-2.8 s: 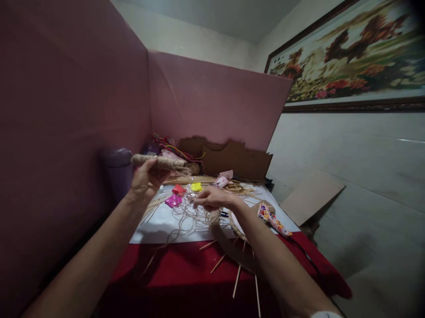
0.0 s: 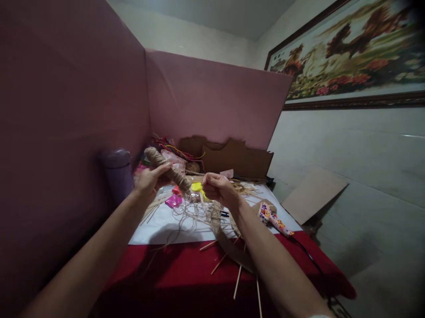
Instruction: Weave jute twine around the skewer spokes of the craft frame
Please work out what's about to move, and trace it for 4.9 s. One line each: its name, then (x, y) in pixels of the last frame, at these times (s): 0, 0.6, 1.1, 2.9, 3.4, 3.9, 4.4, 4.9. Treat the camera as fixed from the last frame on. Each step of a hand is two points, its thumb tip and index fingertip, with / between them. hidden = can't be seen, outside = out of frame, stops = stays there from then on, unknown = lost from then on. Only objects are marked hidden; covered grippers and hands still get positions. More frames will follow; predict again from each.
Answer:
jute twine spool: (167, 170) (158, 164) (167, 162) (160, 187) (169, 196) stops
fan-shaped jute and skewer craft frame: (232, 233) (232, 233) (232, 233) (232, 233) (232, 233) (232, 233) (252, 232) (262, 228)
left hand: (169, 164)/(167, 162) (160, 162)/(159, 161) (163, 160)/(163, 158) (174, 188)/(165, 190) (197, 195)/(200, 197) (181, 187)/(186, 170) (195, 210)/(196, 215) (171, 196)/(173, 196)
right hand: (202, 182)/(201, 191) (220, 177)/(215, 183) (196, 188)/(193, 183) (223, 188)/(222, 193) (227, 191)/(227, 196) (234, 208)/(240, 207) (232, 209)/(240, 210) (242, 193)/(244, 196)

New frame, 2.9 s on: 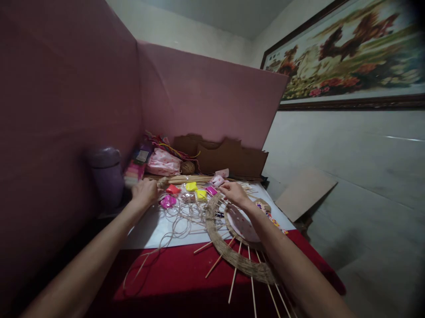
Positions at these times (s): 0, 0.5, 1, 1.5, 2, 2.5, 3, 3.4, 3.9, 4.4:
jute twine spool: (153, 188) (163, 198) stops
fan-shaped jute and skewer craft frame: (231, 231) (231, 231) (231, 231) (238, 234) (245, 228) (212, 224) (206, 226) (203, 229) (203, 227) (209, 245)
left hand: (168, 189)/(159, 191) (192, 196)/(195, 198) (175, 188)/(180, 171) (190, 212)/(191, 217) (165, 197)/(167, 198) (182, 179)/(182, 172) (181, 189)/(181, 190) (180, 192)/(182, 190) (181, 194)/(183, 192) (194, 204)/(197, 202)
right hand: (219, 188)/(217, 193) (223, 191)/(223, 197) (230, 209)/(235, 208) (227, 210)/(236, 211) (238, 194)/(240, 197) (210, 194)/(213, 196) (205, 203)/(206, 206) (206, 206)/(205, 206) (206, 206)/(201, 202) (207, 213)/(199, 209)

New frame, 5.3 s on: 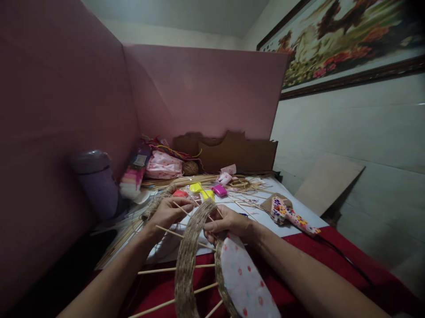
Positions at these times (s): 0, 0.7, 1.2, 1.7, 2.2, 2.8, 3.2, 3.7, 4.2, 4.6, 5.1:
fan-shaped jute and skewer craft frame: (218, 276) (221, 282) (224, 291) (225, 295) (223, 293) (224, 284) (221, 276) (220, 273) (220, 272) (220, 269) (220, 265)
left hand: (195, 205)/(196, 209) (192, 201)/(189, 200) (189, 198)/(188, 196) (196, 209)/(191, 214) (200, 212)/(194, 218) (191, 218)/(190, 221) (189, 216)/(191, 218) (185, 213)/(188, 215) (182, 201)/(177, 210) (180, 200)/(174, 207) (183, 214)/(180, 217)
right hand: (207, 231)/(200, 227) (206, 246)/(199, 244) (206, 258)/(200, 255) (207, 264)/(202, 262) (207, 266)/(203, 261) (208, 253)/(200, 246) (203, 241)/(196, 220) (201, 228)/(198, 208) (200, 226)/(201, 208) (201, 224)/(201, 207) (203, 221)/(204, 204)

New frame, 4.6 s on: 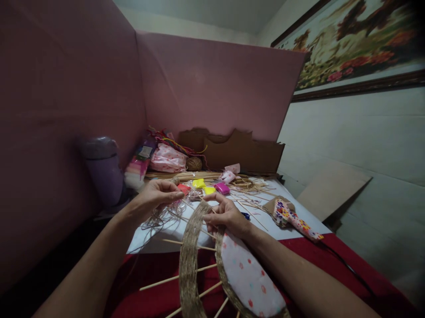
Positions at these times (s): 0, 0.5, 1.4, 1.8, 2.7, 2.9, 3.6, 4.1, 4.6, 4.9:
fan-shaped jute and skewer craft frame: (220, 264) (220, 260) (223, 255) (224, 254) (225, 253) (223, 252) (221, 249) (220, 246) (219, 245) (219, 243)
left hand: (185, 193)/(178, 199) (186, 207)/(183, 209) (184, 207)/(194, 212) (191, 212)/(196, 214) (189, 209)/(196, 208) (188, 209)/(194, 209) (190, 207)/(191, 208) (188, 204)/(194, 207) (192, 207)/(197, 209) (192, 204)/(196, 207)
right hand: (204, 218)/(205, 202) (206, 216)/(208, 199) (213, 207)/(206, 200) (217, 208)/(208, 201) (216, 208)/(214, 205) (216, 208)/(207, 197) (215, 206)/(206, 193) (214, 203)/(215, 206) (211, 203)/(206, 203) (214, 199)/(208, 196)

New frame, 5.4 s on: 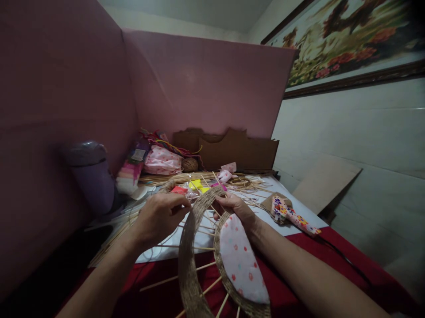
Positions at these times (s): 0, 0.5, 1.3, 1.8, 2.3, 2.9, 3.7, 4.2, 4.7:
fan-shaped jute and skewer craft frame: (217, 247) (223, 240) (226, 237) (228, 233) (227, 231) (222, 227) (224, 226) (225, 224) (229, 222)
left hand: (186, 208)/(189, 211) (192, 200)/(195, 201) (191, 203)/(196, 203) (182, 197)/(192, 206) (187, 199)/(186, 208) (187, 203)/(188, 205) (188, 203)/(191, 209) (189, 204)/(191, 209) (187, 206)/(195, 205)
right hand: (214, 197)/(208, 195) (222, 190)/(219, 184) (226, 186)/(224, 181) (227, 184)/(225, 181) (227, 184)/(224, 181) (225, 183)/(223, 181) (227, 182)/(224, 180) (230, 179)/(229, 178) (235, 176)/(234, 177)

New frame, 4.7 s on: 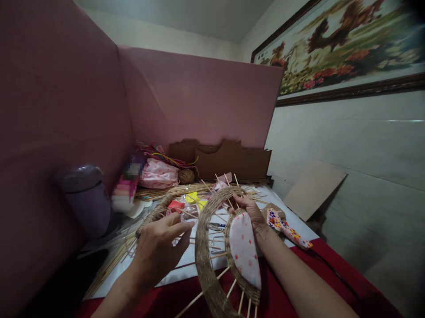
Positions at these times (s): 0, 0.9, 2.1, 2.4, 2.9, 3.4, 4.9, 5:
fan-shaped jute and skewer craft frame: (228, 242) (230, 241) (230, 238) (229, 236) (226, 236) (227, 234) (233, 227) (233, 227)
left hand: (187, 229)/(195, 228) (193, 225)/(199, 221) (187, 238)/(197, 229) (186, 231)/(191, 232) (189, 235)/(194, 240) (189, 234)/(191, 240) (198, 242)/(202, 225) (198, 240)/(202, 226)

